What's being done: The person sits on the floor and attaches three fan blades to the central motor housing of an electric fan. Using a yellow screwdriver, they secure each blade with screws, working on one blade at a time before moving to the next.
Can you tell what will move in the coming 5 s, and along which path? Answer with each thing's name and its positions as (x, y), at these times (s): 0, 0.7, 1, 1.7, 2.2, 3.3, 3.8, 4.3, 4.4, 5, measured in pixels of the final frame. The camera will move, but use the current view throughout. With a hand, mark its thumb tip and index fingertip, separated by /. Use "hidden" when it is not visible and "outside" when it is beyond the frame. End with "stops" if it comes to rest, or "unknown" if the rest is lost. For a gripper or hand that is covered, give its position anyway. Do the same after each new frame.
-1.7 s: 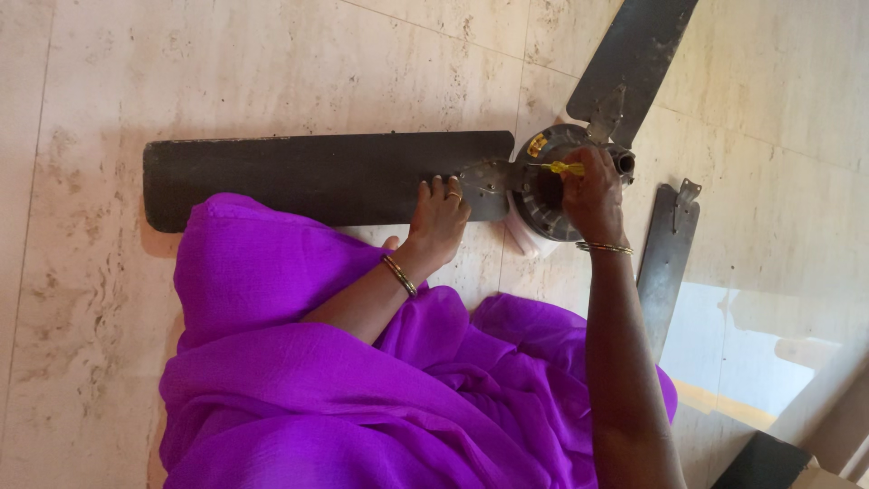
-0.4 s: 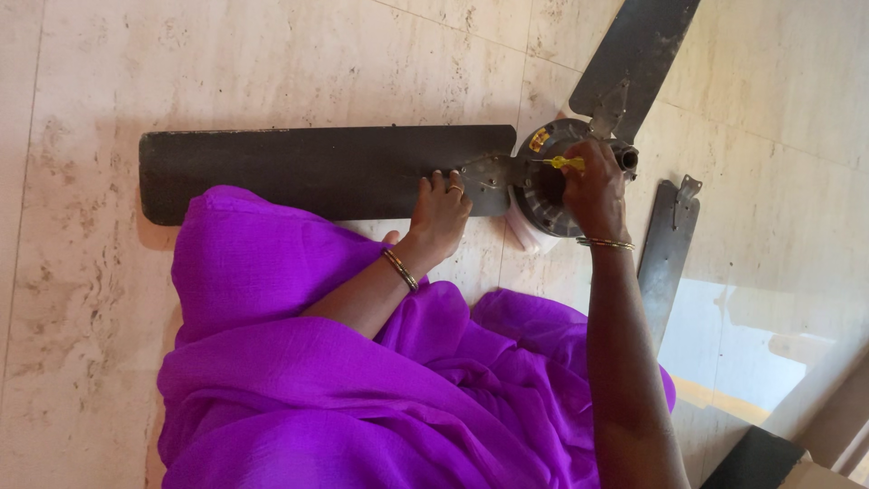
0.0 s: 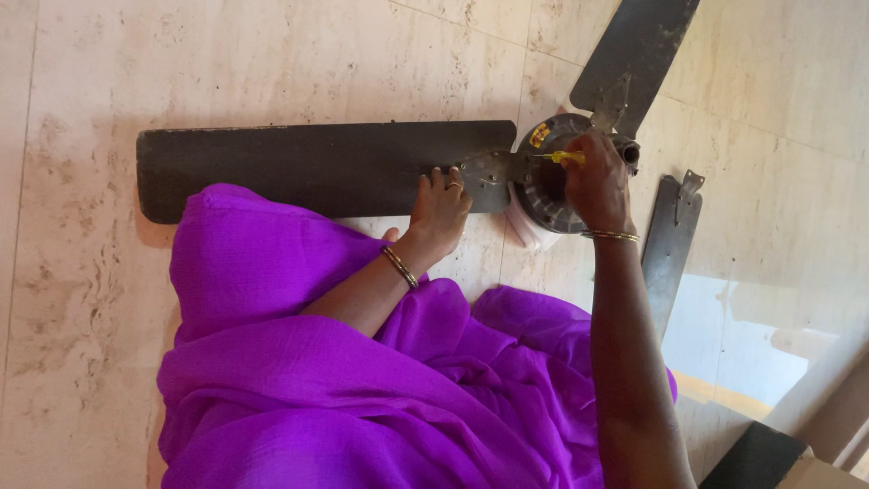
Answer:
yellow screwdriver: (561, 158) (555, 148) (563, 153) hidden hidden hidden (553, 139) hidden hidden hidden
right hand: (568, 158)/(576, 149) (561, 150)/(568, 135) (579, 145)/(585, 149) (554, 139)/(575, 133) (554, 141)/(560, 129) (549, 137)/(563, 134) (555, 140)/(570, 141) (569, 153)/(576, 136) (564, 147)/(574, 135) (557, 151)/(564, 142)

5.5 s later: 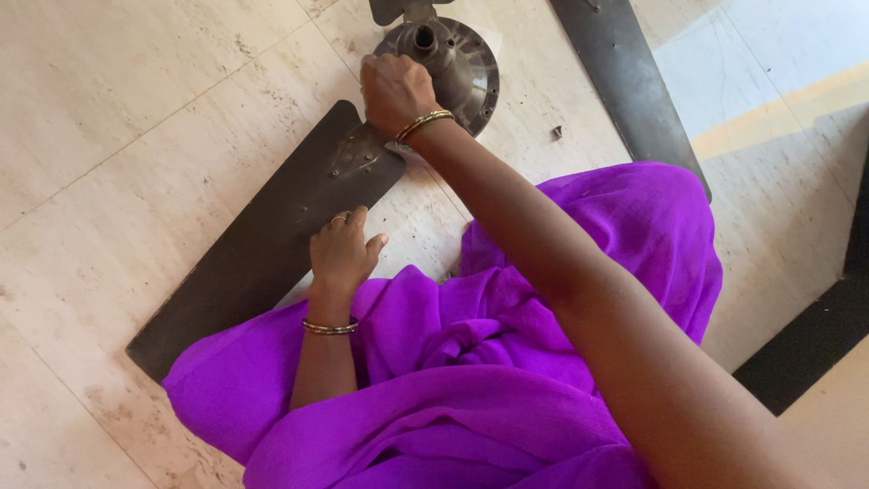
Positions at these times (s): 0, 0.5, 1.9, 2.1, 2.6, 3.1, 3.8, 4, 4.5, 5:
yellow screwdriver: hidden (407, 103) (408, 115) (408, 116) (405, 117) (382, 118) (398, 116) (392, 114) stops
right hand: (371, 87)/(376, 82) (411, 92)/(411, 94) (412, 115)/(410, 106) (413, 115)/(412, 107) (408, 114)/(410, 109) (377, 123)/(397, 111) (402, 114)/(407, 102) (390, 118)/(404, 102) (399, 113)/(396, 101) (393, 112)/(393, 106)

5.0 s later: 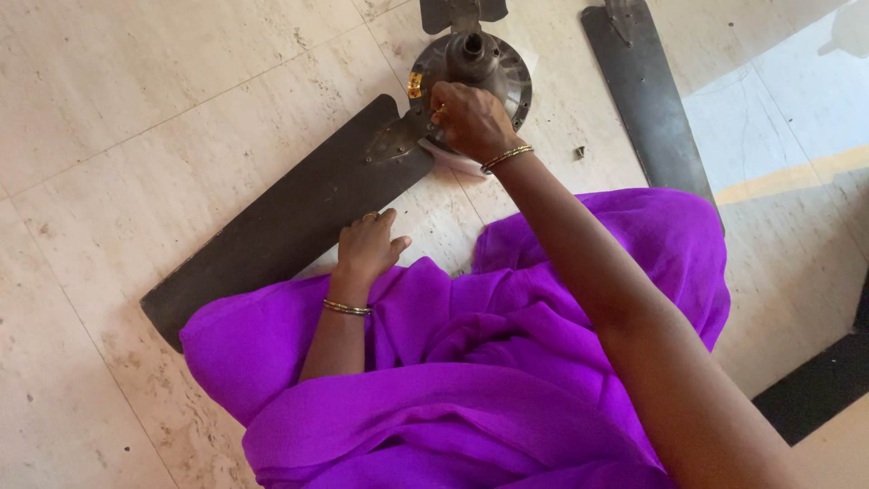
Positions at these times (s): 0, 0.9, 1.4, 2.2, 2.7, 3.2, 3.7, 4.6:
yellow screwdriver: (439, 113) (576, 133) (638, 78) (518, 109) (507, 116) (502, 128) (486, 137) (505, 125)
left hand: (408, 241)/(390, 216) (378, 239)/(373, 226) (370, 255)/(367, 246) (439, 167)/(427, 175) (433, 180)/(406, 180) (417, 180)/(404, 176) (393, 139)/(385, 135) (449, 158)/(384, 133)
right hand: (439, 115)/(440, 109) (557, 130)/(587, 104) (622, 81)/(630, 76) (500, 122)/(515, 92) (493, 128)/(501, 96) (490, 139)/(505, 119) (473, 143)/(504, 128) (488, 138)/(514, 118)

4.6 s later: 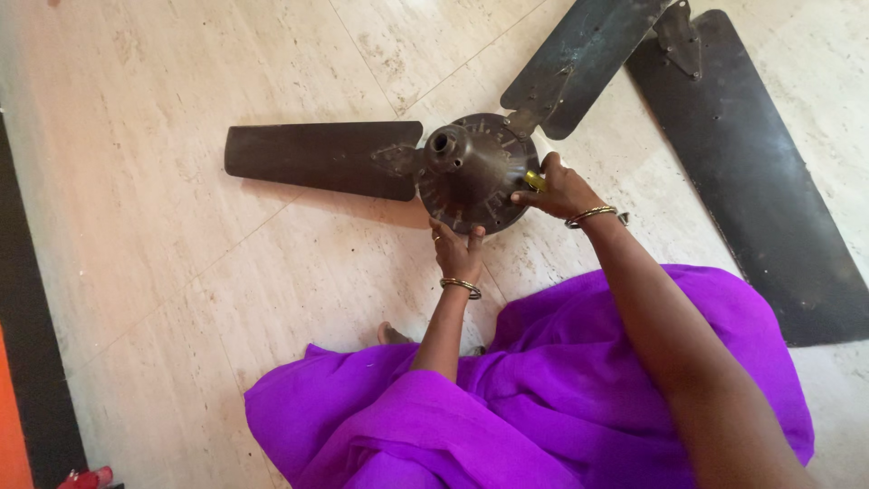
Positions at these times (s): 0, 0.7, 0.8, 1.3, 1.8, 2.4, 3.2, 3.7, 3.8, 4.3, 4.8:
yellow screwdriver: (534, 181) (529, 179) (531, 178) (533, 170) (552, 164) (526, 186) (511, 216) (490, 226) (465, 245) (427, 287) (413, 289)
fan motor housing with two blades: (475, 173) (475, 173) (475, 173) (475, 173) (474, 166) (463, 167) (458, 175) (439, 168) stops
dark fan blade: (745, 174) (745, 174) (745, 174) (745, 174) (745, 174) (745, 174) (745, 174) (745, 174) (745, 174) (745, 174) (719, 140)
left hand: (485, 227)/(428, 217) (475, 223)/(420, 210) (476, 222)/(420, 211) (481, 218)/(421, 212) (478, 222)/(421, 210) (454, 220)/(404, 192) (434, 219)/(414, 212) (457, 268)/(442, 255) (476, 277)/(462, 259) (438, 283)/(437, 267) (424, 278)/(421, 271)
right hand: (514, 201)/(546, 169) (509, 208)/(534, 171) (510, 205)/(533, 168) (512, 199)/(531, 149) (522, 195)/(553, 141) (500, 210)/(543, 174) (499, 231)/(533, 196) (487, 238)/(494, 222) (469, 254)/(467, 240) (502, 250)/(500, 229) (737, 227)/(826, 179)

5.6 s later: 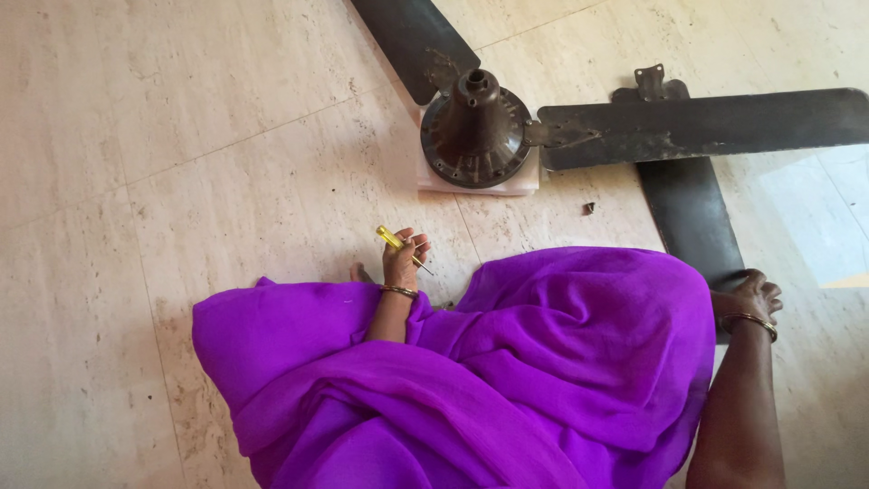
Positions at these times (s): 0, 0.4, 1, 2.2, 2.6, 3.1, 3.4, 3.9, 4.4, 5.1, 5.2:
yellow screwdriver: (398, 244) (401, 243) (400, 244) (399, 237) (401, 241) (407, 231) (413, 226) (402, 241) (328, 246) (301, 260) (301, 261)
dark fan blade: (683, 204) (698, 222) (696, 222) (726, 297) (735, 295) (690, 241) (649, 191) (532, 50) (362, 152) (249, 235) (267, 232)
left hand: (412, 238)/(410, 230) (413, 237)/(412, 230) (414, 237)/(413, 229) (413, 234)/(413, 225) (413, 237)/(412, 228) (414, 222)/(416, 224) (422, 215)/(425, 226) (383, 229)/(416, 221) (300, 240)/(323, 206) (268, 255)/(290, 225) (270, 256)/(294, 225)
right hand: (694, 292)/(753, 271) (711, 328)/(780, 313) (710, 324)/(776, 305) (690, 283)/(738, 244) (712, 268)/(776, 254) unknown

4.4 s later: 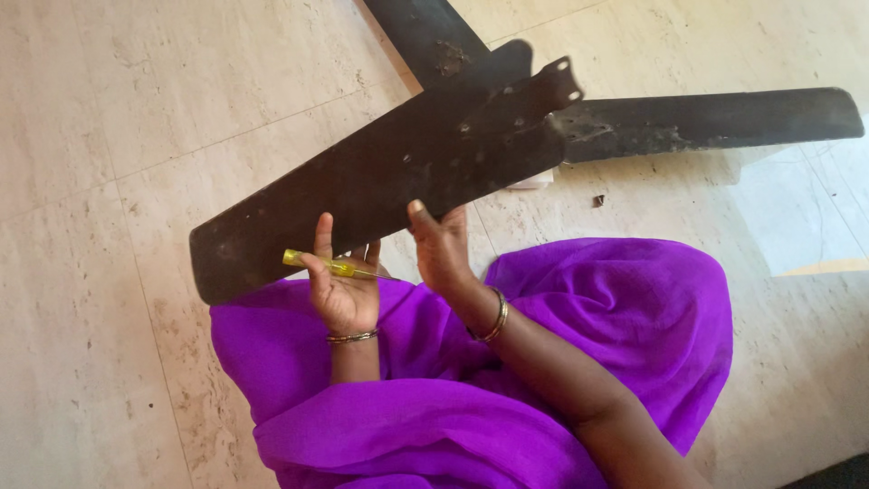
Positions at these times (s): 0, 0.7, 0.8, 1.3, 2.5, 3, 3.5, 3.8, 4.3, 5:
yellow screwdriver: (331, 266) (288, 274) (288, 275) (294, 275) (287, 274) (286, 274) (279, 267) (280, 269) (300, 268) (337, 231)
dark fan blade: (387, 170) (236, 252) (256, 247) (272, 239) (247, 241) (230, 244) (231, 232) (231, 237) (271, 233) (333, 229)
left hand: (301, 261)/(324, 220) (253, 270)/(274, 233) (253, 271)/(278, 233) (259, 270)/(287, 235) (249, 271)/(277, 234) (245, 269)/(270, 233) (240, 262)/(264, 232) (241, 266)/(264, 234) (263, 266)/(289, 232) (355, 224)/(364, 221)
right hand: (414, 205)/(425, 181) (438, 257)/(440, 258) (437, 254)/(439, 256) (441, 242)/(436, 242) (486, 143)/(482, 110) (483, 186)/(458, 149) (460, 173)/(447, 137) (452, 167)/(446, 129) (464, 183)/(465, 179) (436, 189)/(434, 181)

